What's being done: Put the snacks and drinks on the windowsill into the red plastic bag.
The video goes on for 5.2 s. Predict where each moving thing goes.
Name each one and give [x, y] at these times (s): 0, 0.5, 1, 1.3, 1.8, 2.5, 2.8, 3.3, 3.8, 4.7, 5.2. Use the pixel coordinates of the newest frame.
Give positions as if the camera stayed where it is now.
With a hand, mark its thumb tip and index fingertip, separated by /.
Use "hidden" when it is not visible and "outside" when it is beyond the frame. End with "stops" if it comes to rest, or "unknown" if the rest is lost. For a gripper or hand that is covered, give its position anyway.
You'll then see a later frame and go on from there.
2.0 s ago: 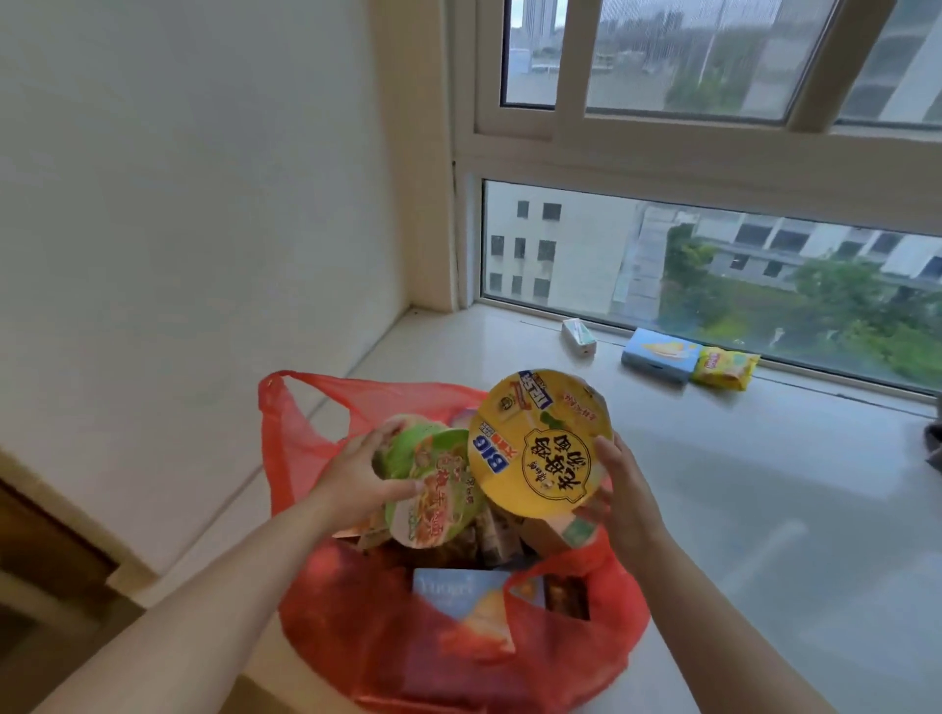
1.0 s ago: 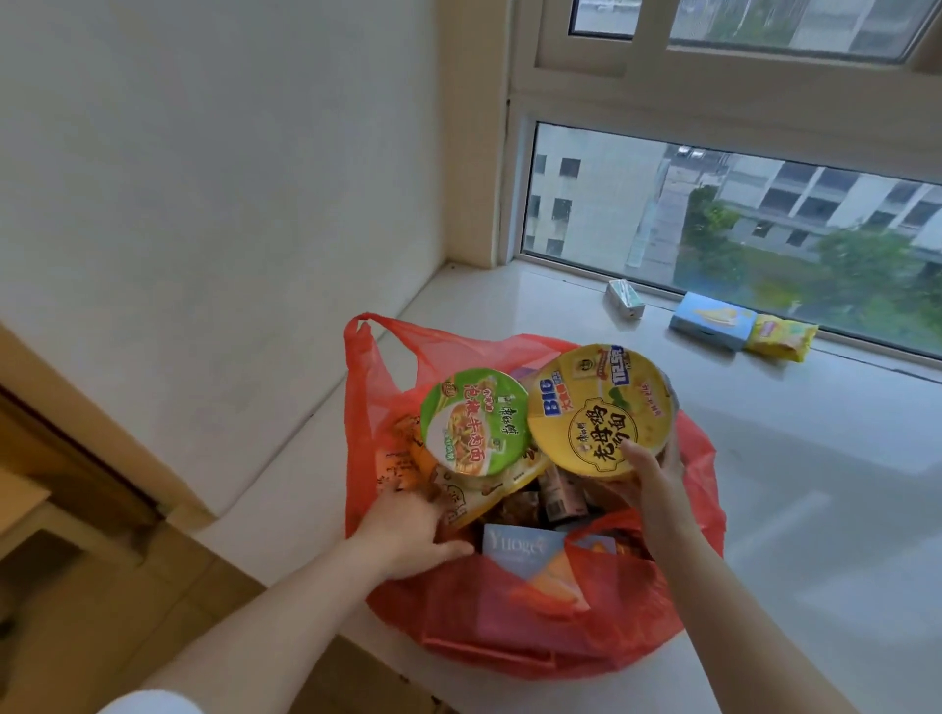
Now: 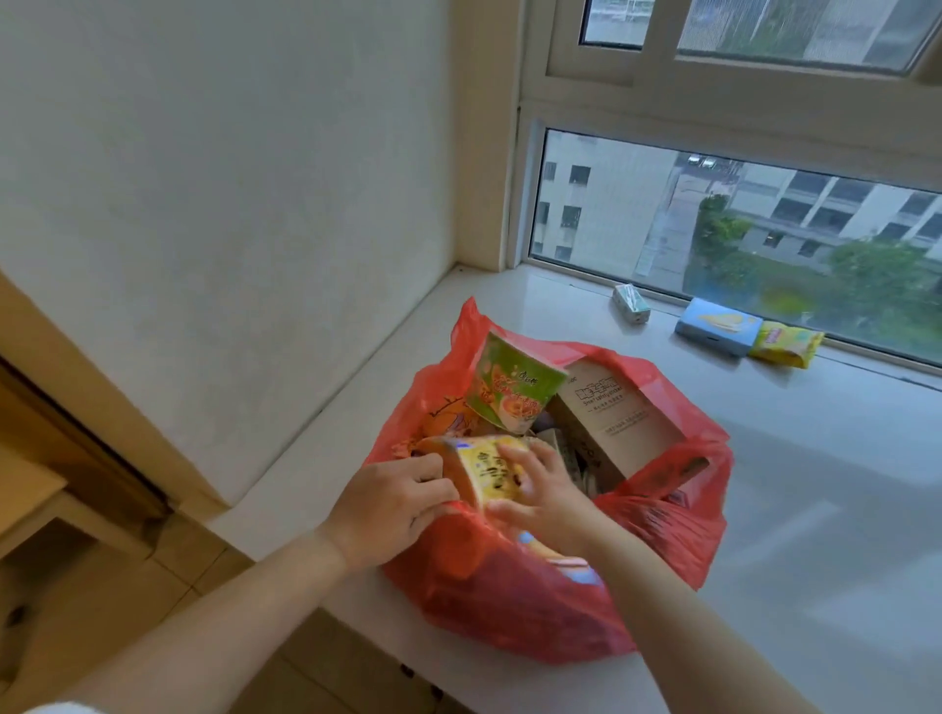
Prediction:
red plastic bag: [548, 508] [532, 508] [526, 510] stops
yellow instant noodle cup: [486, 471] [461, 486] [474, 519] [474, 537] stops
small white and green drink carton: [630, 303] [630, 303] [630, 303] [630, 303] [630, 303] [630, 303] [630, 303] [630, 303] [633, 292] [701, 314] [697, 318]
light blue biscuit box: [718, 327] [718, 327] [718, 327] [718, 327] [718, 327] [718, 327] [718, 327] [718, 327] [712, 325] [703, 346] [696, 344]
yellow Lay's chip bag: [787, 345] [787, 345] [787, 345] [787, 345] [787, 345] [787, 345] [787, 345] [787, 345] [787, 345] [777, 341] [754, 328]
left hand: [462, 495]/[454, 501] [447, 491]/[441, 501] [469, 500]/[450, 494] [526, 465]/[508, 456] [587, 474]/[570, 452] [642, 376]/[632, 352] [657, 326]/[653, 306] [655, 324]/[651, 310] [643, 309]/[644, 307] [697, 332]/[677, 308] [692, 337]/[674, 317]
right hand: [479, 507]/[497, 444] [466, 515]/[467, 461] [557, 471]/[557, 455] [621, 466]/[620, 442] [646, 468]/[635, 442] [671, 382]/[682, 359] [691, 358]/[704, 344] [720, 352]/[730, 340] [721, 328]/[728, 319] [764, 358]/[787, 342] [739, 344]/[746, 342]

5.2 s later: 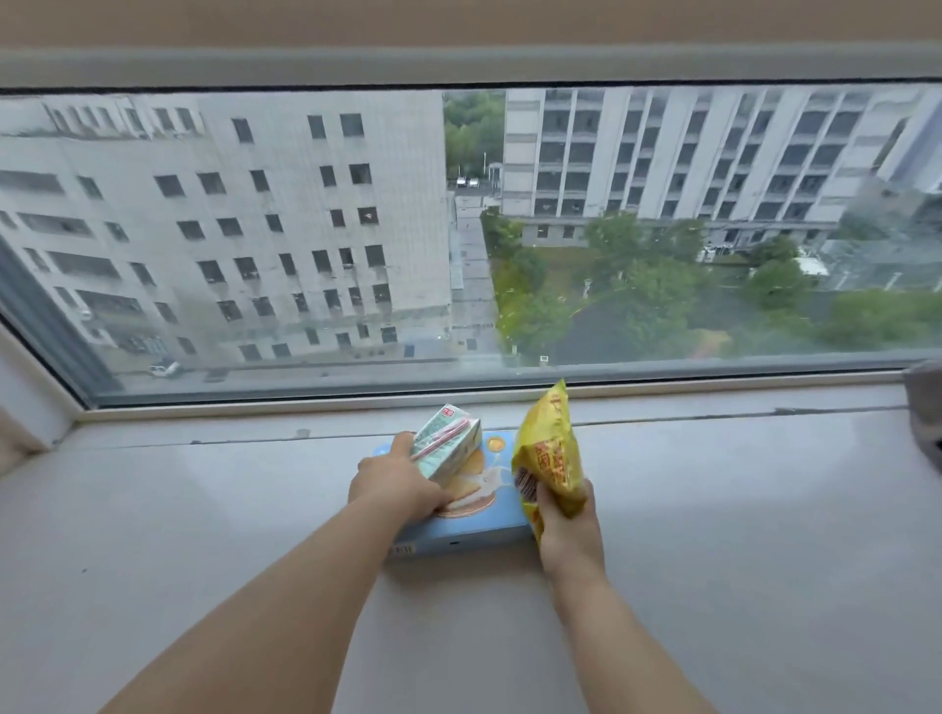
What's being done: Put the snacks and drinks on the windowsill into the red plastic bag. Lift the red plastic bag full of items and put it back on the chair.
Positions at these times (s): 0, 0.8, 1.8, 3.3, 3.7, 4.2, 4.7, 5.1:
small white and green drink carton: [445, 442] outside hidden hidden hidden hidden hidden hidden
light blue biscuit box: [464, 498] outside hidden hidden hidden hidden hidden hidden
yellow Lay's chip bag: [549, 449] outside hidden hidden hidden hidden hidden hidden
left hand: [451, 486]/[411, 443] outside unknown
right hand: [537, 478]/[547, 465] outside unknown

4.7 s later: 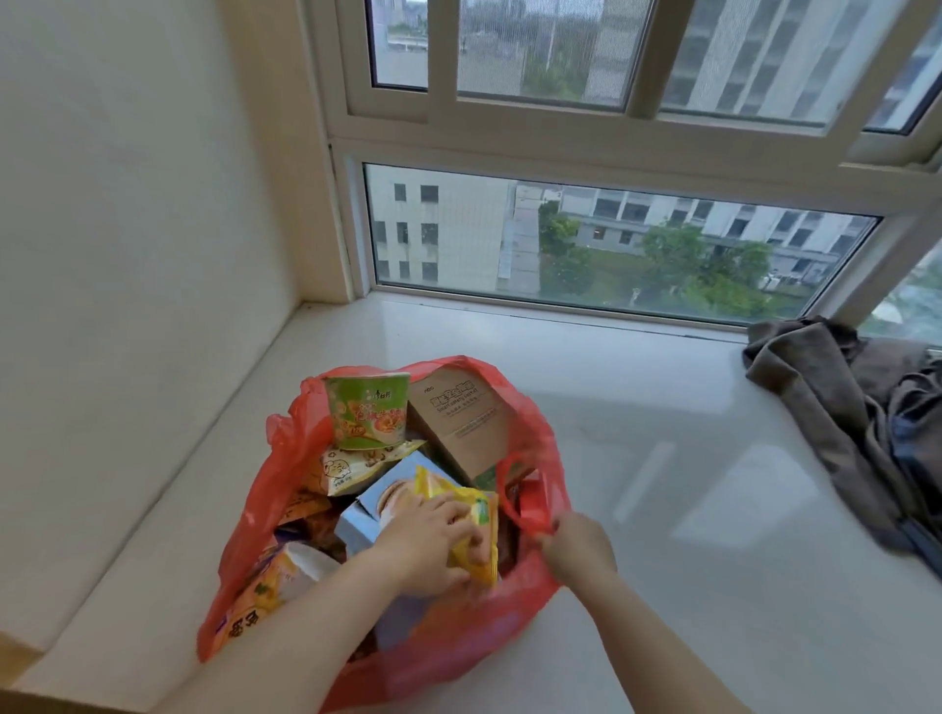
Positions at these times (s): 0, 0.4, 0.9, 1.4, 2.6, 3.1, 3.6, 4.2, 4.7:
red plastic bag: [405, 545] [408, 549] [402, 520] [434, 459] [465, 476] [462, 477] [472, 470] [325, 604] outside
green instant noodle cup: [368, 409] [368, 409] [368, 409] [350, 406] [397, 413] [392, 447] [427, 510] outside hidden
yellow instant noodle cup: [277, 592] [277, 592] [277, 592] [323, 572] hidden hidden hidden hidden hidden
small white and green drink carton: [370, 547] [356, 562] [356, 562] hidden hidden hidden hidden hidden hidden
light blue biscuit box: [391, 505] [400, 510] [400, 510] [416, 449] [415, 461] hidden hidden hidden hidden
yellow Lay's chip bag: [464, 527] [439, 534] [439, 534] hidden [581, 455] hidden hidden hidden hidden
left hand: [470, 565]/[478, 528] [317, 446]/[283, 389] [318, 314]/[325, 338] [226, 186]/[252, 187] [378, 222]/[396, 224] [380, 219]/[397, 227] [337, 155]/[379, 166] unknown
right hand: [545, 536]/[546, 545] [488, 456]/[473, 460] [535, 404]/[507, 388] [627, 224]/[615, 206] [640, 279]/[653, 285] [683, 219]/[651, 241] [718, 107]/[677, 134] unknown

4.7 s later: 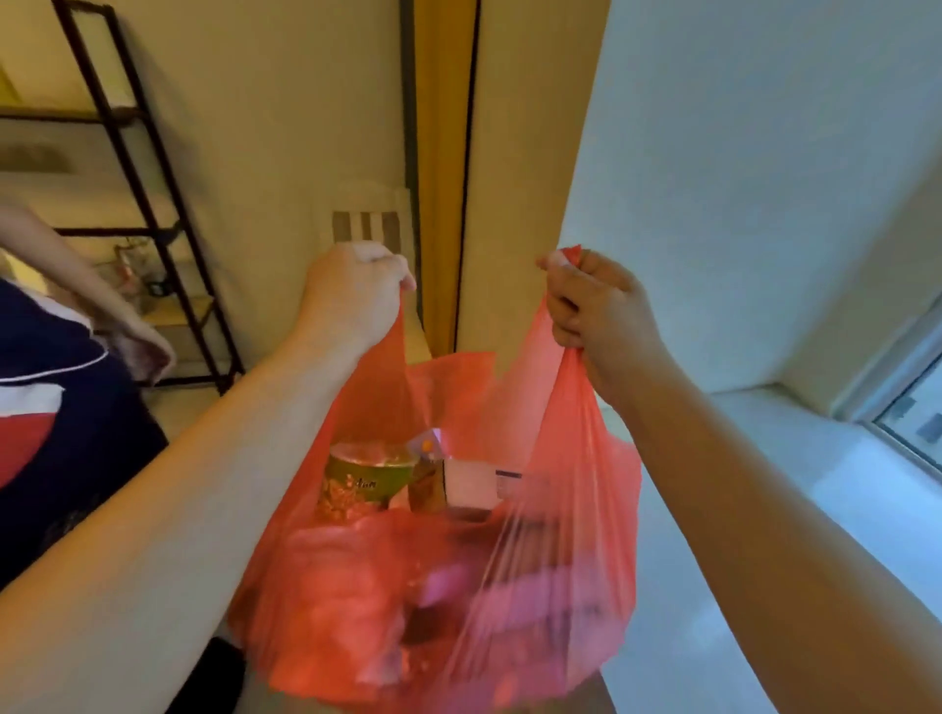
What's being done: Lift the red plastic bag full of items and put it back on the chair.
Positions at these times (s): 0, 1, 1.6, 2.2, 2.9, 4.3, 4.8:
red plastic bag: [449, 552] [388, 464] [371, 405] [363, 343] [349, 256] [368, 219] [369, 233]
green instant noodle cup: [365, 480] [348, 448] [338, 396] [333, 337] [323, 246] [351, 209] [352, 220]
yellow instant noodle cup: hidden [335, 486] [331, 423] [326, 360] [319, 257] [347, 214] [347, 228]
light blue biscuit box: [427, 445] [382, 427] [361, 380] [350, 305] [340, 241] [365, 208] [365, 219]
left hand: [398, 257]/[410, 273] [339, 387]/[342, 395] [331, 350]/[334, 360] [324, 296]/[328, 304] [313, 199]/[322, 209] [342, 186]/[350, 190] [347, 200]/[354, 206]
right hand: [539, 257]/[541, 272] [423, 378]/[424, 376] [404, 342]/[403, 341] [383, 299]/[382, 299] [364, 198]/[368, 207] [388, 187]/[389, 190] [396, 205]/[390, 211]

